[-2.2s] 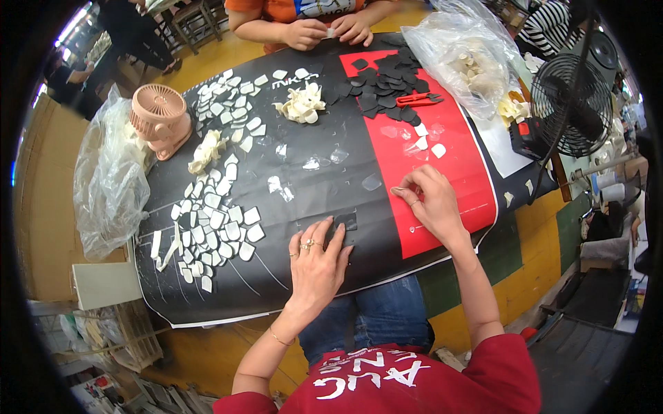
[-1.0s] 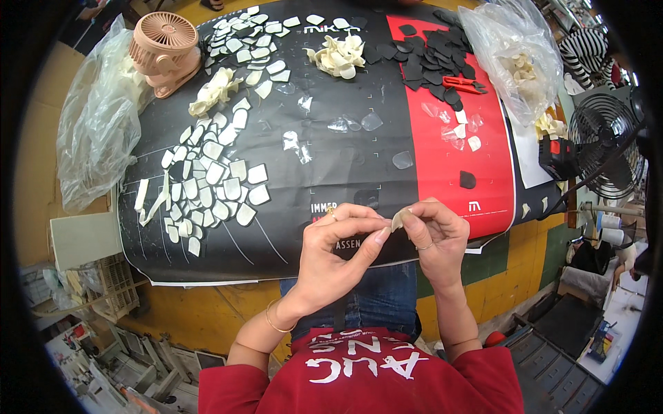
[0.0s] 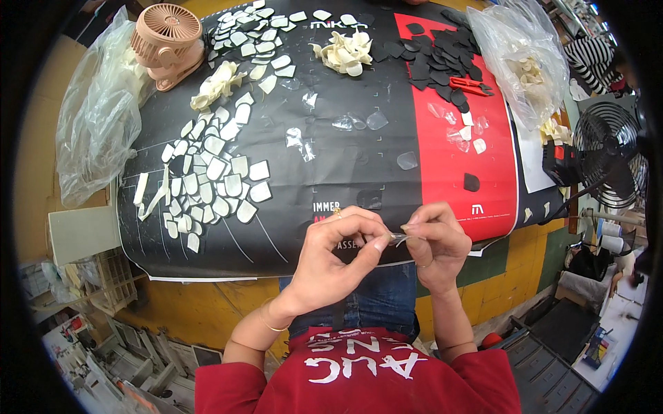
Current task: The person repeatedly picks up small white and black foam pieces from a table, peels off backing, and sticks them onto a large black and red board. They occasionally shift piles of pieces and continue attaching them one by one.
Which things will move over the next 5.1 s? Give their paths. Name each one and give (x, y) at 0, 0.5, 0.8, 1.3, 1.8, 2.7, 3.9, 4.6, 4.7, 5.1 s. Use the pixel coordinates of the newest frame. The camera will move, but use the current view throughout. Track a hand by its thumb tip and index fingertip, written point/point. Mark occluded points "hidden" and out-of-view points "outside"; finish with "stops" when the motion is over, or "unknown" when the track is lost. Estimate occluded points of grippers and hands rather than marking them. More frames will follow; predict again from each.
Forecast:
small white foam piece: (399, 237) (383, 202) (371, 224) (383, 211) (370, 202) (369, 201) (360, 204) (266, 193) stops
small black foam piece: (370, 200) (370, 200) (370, 200) (370, 200) (367, 210) (366, 208) (360, 206) (266, 194) stops
small black foam piece: (471, 182) (471, 182) (471, 182) (471, 182) (471, 182) (471, 182) (471, 182) (450, 189) (434, 200) (370, 210)
left hand: (380, 240)/(382, 236) (274, 194)/(273, 176) (359, 233)/(362, 214) (354, 226)/(353, 208) (349, 227)/(359, 203) (347, 230)/(363, 204) (336, 229)/(342, 206) (337, 247)/(338, 220) (362, 249)/(363, 219) (364, 211)/(365, 197)
right hand: (404, 238)/(409, 225) (390, 207)/(388, 197) (380, 235)/(378, 224) (390, 213)/(393, 203) (379, 200)/(381, 196) (378, 198)/(380, 195) (400, 193)/(410, 180) (454, 193)/(464, 172) (441, 203)/(446, 178) (386, 219)/(390, 200)

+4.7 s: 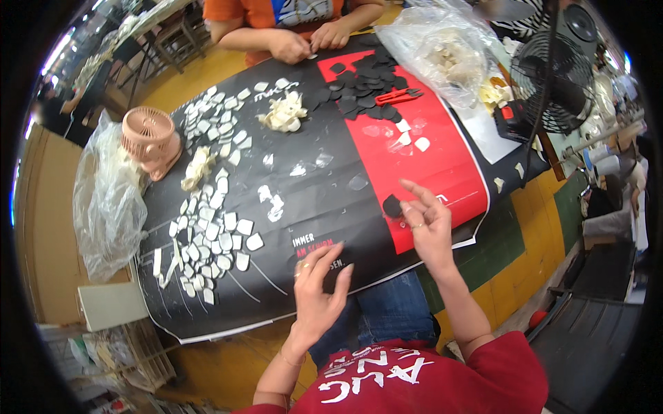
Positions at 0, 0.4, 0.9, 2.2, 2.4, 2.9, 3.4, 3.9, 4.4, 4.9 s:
small white foam piece: hidden hidden hidden (318, 251) (330, 253) (336, 257) (338, 228) (327, 227) stops
small black foam piece: (392, 206) (338, 232) (309, 230) (316, 225) (316, 225) (316, 225) (316, 225) (314, 231) stops
left hand: (345, 268)/(337, 242) (338, 236)/(335, 225) (329, 243)/(315, 226) (328, 258)/(323, 243) (342, 259)/(335, 244) (335, 262)/(330, 254) (325, 249)/(318, 230) (337, 258)/(324, 235) stops
right hand: (401, 207)/(400, 184) (356, 236)/(353, 220) (266, 161)/(277, 153) (339, 248)/(336, 220) (346, 255)/(340, 239) (347, 255)/(345, 242) (347, 230)/(345, 223) (335, 225)/(337, 223) stops

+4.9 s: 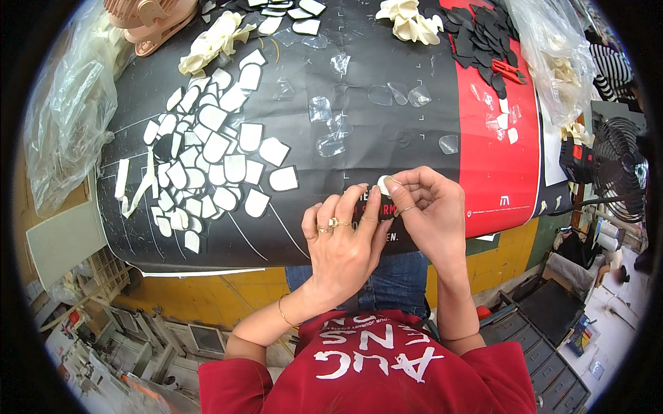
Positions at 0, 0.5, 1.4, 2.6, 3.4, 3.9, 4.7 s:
small white foam piece: (385, 185) (389, 184) (386, 183) (281, 175) stops
small black foam piece: (380, 191) (387, 188) (387, 186) (284, 184) stops
clump of cream foam pieces: (215, 42) (215, 42) (215, 42) (215, 42) (215, 42) (225, 21) (517, 170)
left hand: (379, 224)/(376, 190) (377, 219)/(377, 186) (377, 223)/(373, 188) (363, 190)/(361, 173) (391, 198)/(386, 182) (408, 211)/(404, 196) (496, 191)/(502, 174)
right hand: (391, 181)/(391, 183) (394, 186)/(399, 186) (390, 203)/(393, 172) (428, 214)/(424, 205) (306, 134)/(304, 106) outside (533, 156)/(524, 150)

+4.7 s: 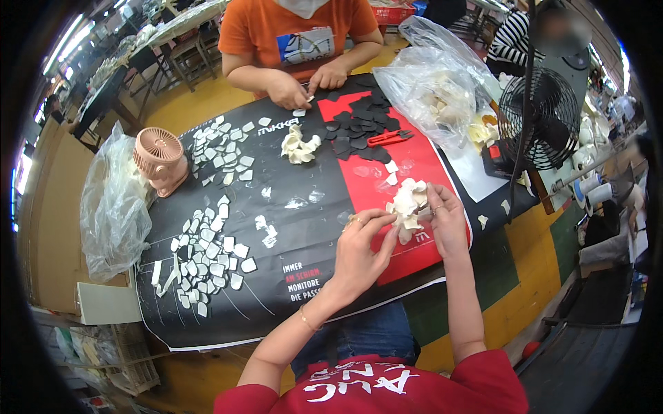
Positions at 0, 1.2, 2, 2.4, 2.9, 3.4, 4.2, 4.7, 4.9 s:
clump of cream foam pieces: (408, 207) (429, 193) (424, 197) (427, 197) (423, 191) stops
bunch of black foam pieces: (356, 127) (359, 128) (367, 117) (357, 124) (301, 139) (308, 211) (318, 197) (358, 193) (361, 190)
left hand: (392, 231)/(390, 217) (365, 159)/(351, 120) (350, 134)/(356, 116) (359, 117)/(356, 121) (296, 139)/(297, 146) (302, 212)/(308, 213) (298, 197)/(297, 183) (312, 202)/(301, 186) (302, 200)/(304, 202)
right hand: (429, 188)/(420, 188) (438, 192)/(446, 184) (433, 194)/(437, 190) (442, 190)/(447, 186) (277, 247)/(270, 222) (358, 195)/(352, 173) (335, 206)/(337, 189) (359, 199)/(365, 178) (310, 232)/(313, 203)

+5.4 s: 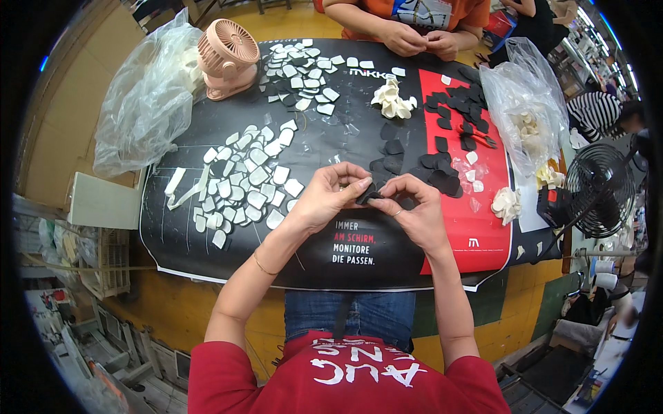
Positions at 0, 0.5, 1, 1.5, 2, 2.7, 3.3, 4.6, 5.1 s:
small black foam piece: (367, 193) (331, 165) (330, 169) hidden hidden hidden hidden hidden hidden
small black foam piece: hidden hidden hidden hidden hidden hidden (363, 196) (358, 209) (358, 209)
left hand: (367, 176)/(369, 180) (336, 166)/(337, 154) (309, 203)/(306, 195) (306, 164)/(324, 150) (318, 125)/(324, 103) (356, 197)/(350, 181) (347, 199)/(344, 192) (376, 179)/(377, 163) (365, 159)/(365, 157)
right hand: (374, 202)/(382, 192) (396, 232)/(392, 226) (385, 207)/(393, 189) (328, 185)/(318, 175) (345, 201)/(345, 187) (381, 203)/(390, 187) (376, 199)/(380, 191) (407, 175)/(404, 149) (390, 174)/(399, 156)

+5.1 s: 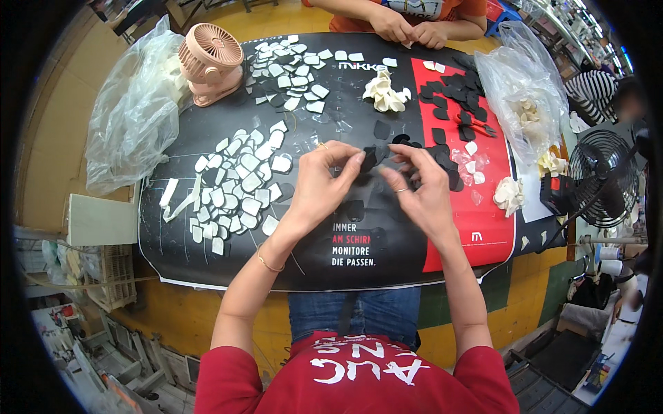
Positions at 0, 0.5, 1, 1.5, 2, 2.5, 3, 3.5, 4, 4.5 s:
bunch of black foam pieces: (441, 162) (441, 162) (441, 162) (414, 149) (407, 150) (418, 158) (423, 157) (416, 162) (420, 155) (431, 174)
small black foam piece: (368, 158) (363, 159) (340, 162) hidden hidden hidden hidden hidden hidden hidden
small black foam piece: hidden hidden hidden hidden (384, 143) (381, 157) (305, 221) (305, 216) (305, 210) (305, 210)
left hand: (359, 157)/(359, 155) (352, 159)/(352, 159) (334, 158)/(331, 156) (376, 160)/(377, 140) (367, 158)/(364, 149) (382, 158)/(370, 155) (303, 228)/(294, 216) (331, 216)/(325, 214) (386, 206)/(381, 195) (410, 166)/(411, 162)
right hand: (386, 171)/(395, 151) (365, 171)/(371, 149) (375, 192)/(371, 182) (396, 154)/(398, 138) (392, 154)/(397, 146) (404, 174)/(399, 163) (397, 164)/(388, 159) (409, 153)/(417, 136) (424, 136)/(424, 135) (447, 170)/(443, 168)

